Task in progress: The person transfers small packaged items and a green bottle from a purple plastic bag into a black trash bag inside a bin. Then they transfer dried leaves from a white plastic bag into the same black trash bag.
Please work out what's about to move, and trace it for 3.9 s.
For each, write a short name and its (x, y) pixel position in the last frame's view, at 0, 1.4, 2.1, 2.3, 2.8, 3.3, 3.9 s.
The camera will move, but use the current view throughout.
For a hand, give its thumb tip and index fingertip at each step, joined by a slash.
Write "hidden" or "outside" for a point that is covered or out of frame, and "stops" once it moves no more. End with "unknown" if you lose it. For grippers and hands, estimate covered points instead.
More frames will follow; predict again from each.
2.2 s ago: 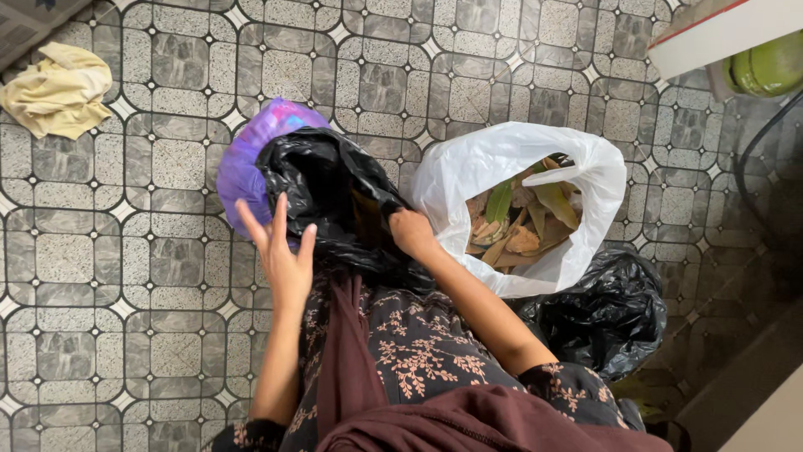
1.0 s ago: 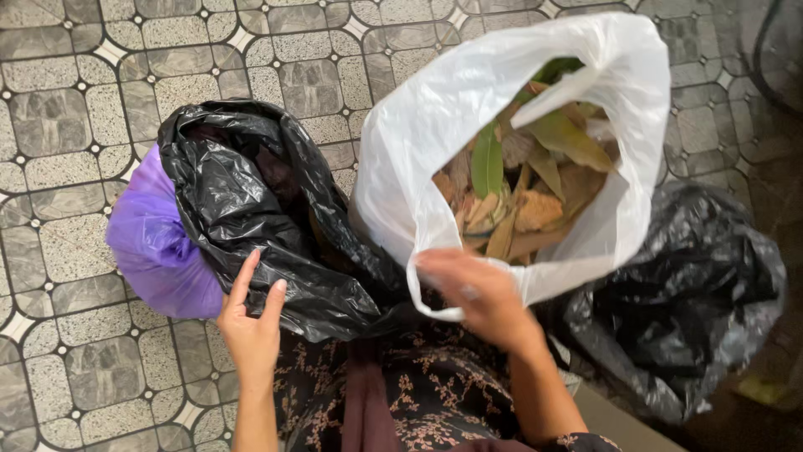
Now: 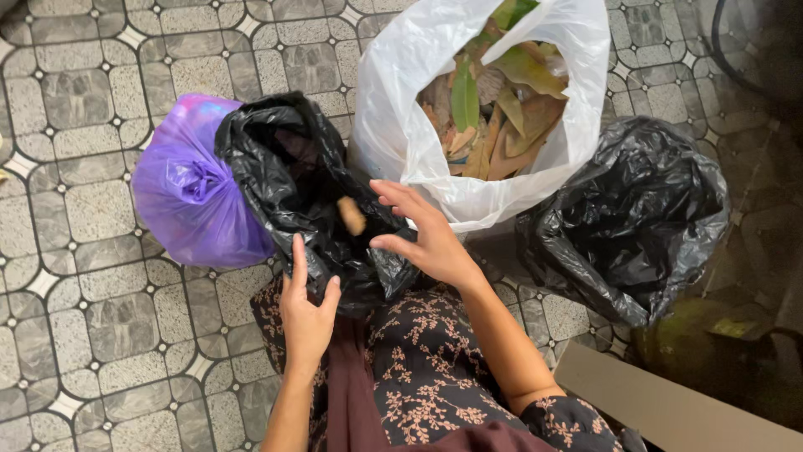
black trash bag: (314, 203) (315, 206) (346, 231) (345, 232) (348, 229) (342, 227) (339, 227)
small orange-brown dried leaf: (351, 216) (341, 205) (359, 245) stops
blue tin can: (462, 147) (462, 147) (462, 147) (462, 147) (462, 147) (466, 148) (502, 125)
left hand: (334, 282)/(295, 235) (291, 280)/(253, 236) (315, 274)/(274, 233) (314, 277)/(270, 238) (320, 273)/(275, 233) (311, 268)/(267, 225) (301, 273)/(251, 235)
right hand: (380, 243)/(380, 185) (377, 234)/(357, 203) (484, 141)/(472, 119) (484, 152)/(481, 135) (493, 164)/(491, 147) (456, 183)/(457, 99) (492, 160)/(528, 81)

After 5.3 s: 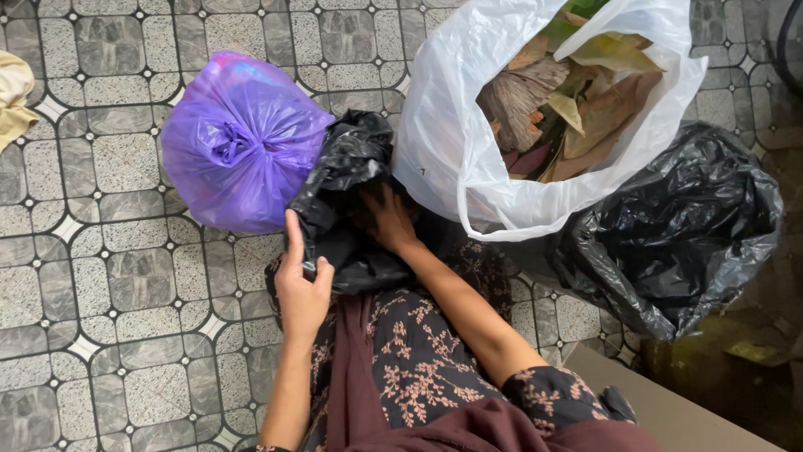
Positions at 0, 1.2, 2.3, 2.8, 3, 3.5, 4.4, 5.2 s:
black trash bag: (361, 207) (376, 202) (372, 203) (379, 205) (375, 199) (347, 200) (343, 202) (380, 235)
broad brown dried leaf: (521, 98) (592, 102) (368, 188) (368, 188) (368, 188) (368, 188) (368, 188) hidden
narrow tan dried leaves: (565, 113) (565, 113) (565, 113) (523, 136) (588, 133) (354, 186) (361, 201) hidden
left hand: (323, 264)/(289, 213) (354, 264)/(335, 226) (335, 239)/(300, 198) (374, 273)/(342, 235) (360, 251)/(338, 251) (330, 245)/(319, 259) (313, 257)/(292, 219) (351, 236)/(349, 225)
right hand: (370, 231)/(363, 193) (638, 127)/(653, 108) (505, 205)/(495, 184) (503, 118)/(507, 80) (571, 126)/(585, 97) (355, 219)/(361, 188) (420, 246)/(414, 225) (505, 257)/(502, 228)

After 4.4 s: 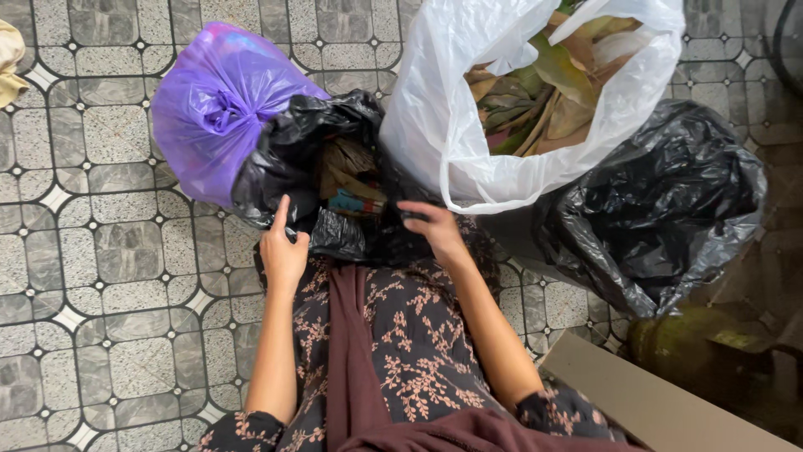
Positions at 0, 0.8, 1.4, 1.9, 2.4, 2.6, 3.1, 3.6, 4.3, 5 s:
black trash bag: (333, 178) (369, 214) (392, 209) (392, 209) (392, 209) (392, 209) (385, 223) (371, 209) (378, 206) (383, 229)
long green leaf bunch: (561, 69) (561, 69) (557, 62) (554, 56) (490, 93) (492, 89) (695, 100) (375, 180) (340, 186) (352, 196)
left hand: (302, 233)/(282, 193) (341, 215)/(339, 204) (451, 138)/(454, 120) (411, 83)/(420, 40) (368, 214)/(363, 180) (345, 230)/(329, 206) (335, 236)/(330, 206) (323, 252)/(304, 211) (324, 227)/(314, 188) (414, 163)/(463, 112)
right hand: (409, 227)/(403, 206) (486, 231)/(484, 201) (530, 96)/(555, 25) (538, 104)/(577, 47) (473, 165)/(500, 92) (468, 157)/(502, 91) (594, 94)/(642, 67) (371, 234)/(384, 181) (357, 231)/(342, 208) (564, 140)/(543, 106)

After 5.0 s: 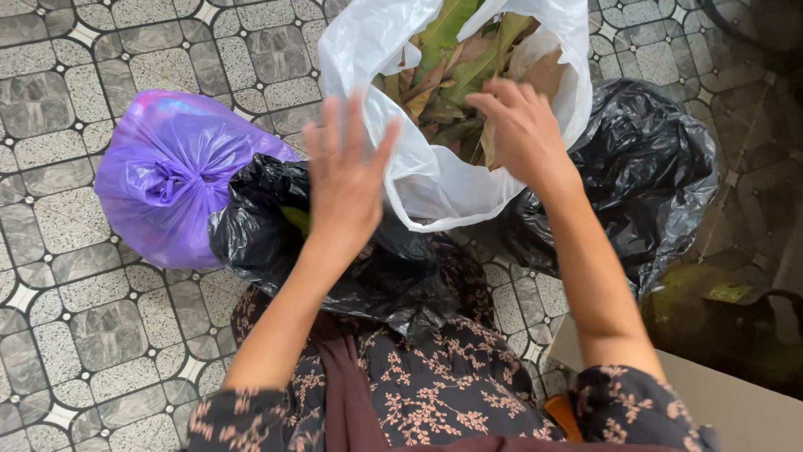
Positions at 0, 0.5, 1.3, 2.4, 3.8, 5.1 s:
white plastic bag: (458, 94) (474, 106) stops
large olive-brown leaf: hidden (491, 124) (473, 170) (337, 227) (333, 221) hidden
long reddish-brown dried leaf: (537, 82) (537, 82) (537, 82) (537, 82) (350, 191) (339, 245)
left hand: (359, 179)/(391, 122) (371, 208)/(366, 209) (319, 255)/(298, 233) (306, 277)/(276, 240) (315, 280)/(276, 242) (295, 255)/(268, 230)
right hand: (498, 127)/(471, 100) (532, 84)/(523, 85) (392, 228)/(397, 214) (368, 259)/(351, 238) (401, 99)/(402, 71) (351, 219)/(334, 204)

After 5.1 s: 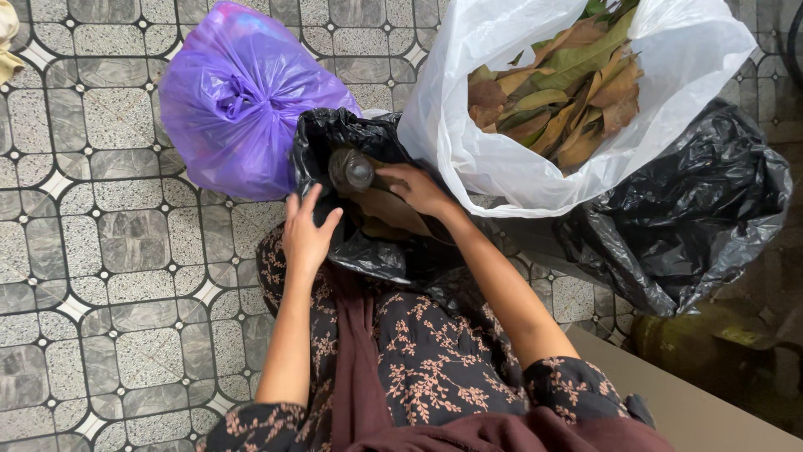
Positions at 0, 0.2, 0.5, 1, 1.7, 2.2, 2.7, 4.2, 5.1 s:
black trash bag: (383, 201) (377, 193) (367, 191) (401, 208) (401, 208) (401, 208) (401, 208) (401, 208) (376, 202)
white plastic bag: (565, 90) (565, 90) (565, 90) (565, 90) (549, 104) (565, 103) (581, 101) stops
clear plastic cup: hidden hidden hidden hidden (473, 90) (603, 100) (578, 161) (396, 179) (396, 179)
pale yellow-brown dried leaf: hidden hidden hidden hidden hidden hidden hidden (551, 88) (377, 220)
left hand: (338, 211)/(317, 181) (311, 213)/(302, 169) (326, 222)/(298, 177) (408, 172)/(410, 137) (422, 95)/(438, 47) (456, 135)/(462, 73) (384, 196)/(374, 177) (397, 225)/(394, 193) (320, 243)/(306, 198)
right hand: (394, 189)/(381, 170) (380, 171)/(383, 138) (382, 202)/(381, 166) (531, 91)/(541, 41) (460, 120)/(471, 87) (593, 124)/(622, 90) (545, 188)/(603, 168) (581, 98)/(577, 83) (384, 254)/(392, 202)

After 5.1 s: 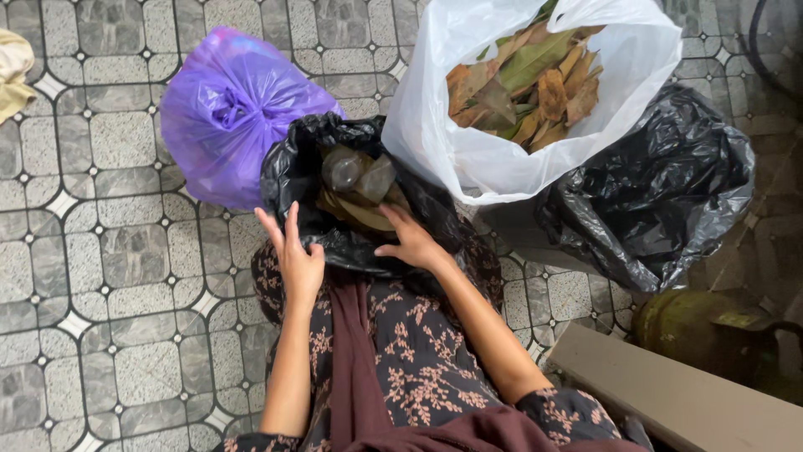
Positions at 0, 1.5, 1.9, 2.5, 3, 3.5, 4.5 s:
pale yellow-brown dried leaf: (361, 211) (379, 209) (379, 209) (379, 209) (379, 209) (379, 209) hidden
curled orange dried leaves: (464, 90) (567, 99) (483, 172) (389, 198) (389, 198) (389, 198) hidden
left hand: (312, 244)/(296, 200) (453, 185)/(444, 146) (434, 92)/(436, 46) (321, 235)/(304, 214) (317, 235)/(293, 189) (326, 248)/(286, 193) (353, 197)/(345, 162)
right hand: (375, 251)/(379, 201) (564, 116)/(586, 85) (489, 204)/(508, 162) (419, 212)/(416, 196) (429, 207)/(419, 201) (424, 184)/(417, 178) (406, 248)/(393, 213)

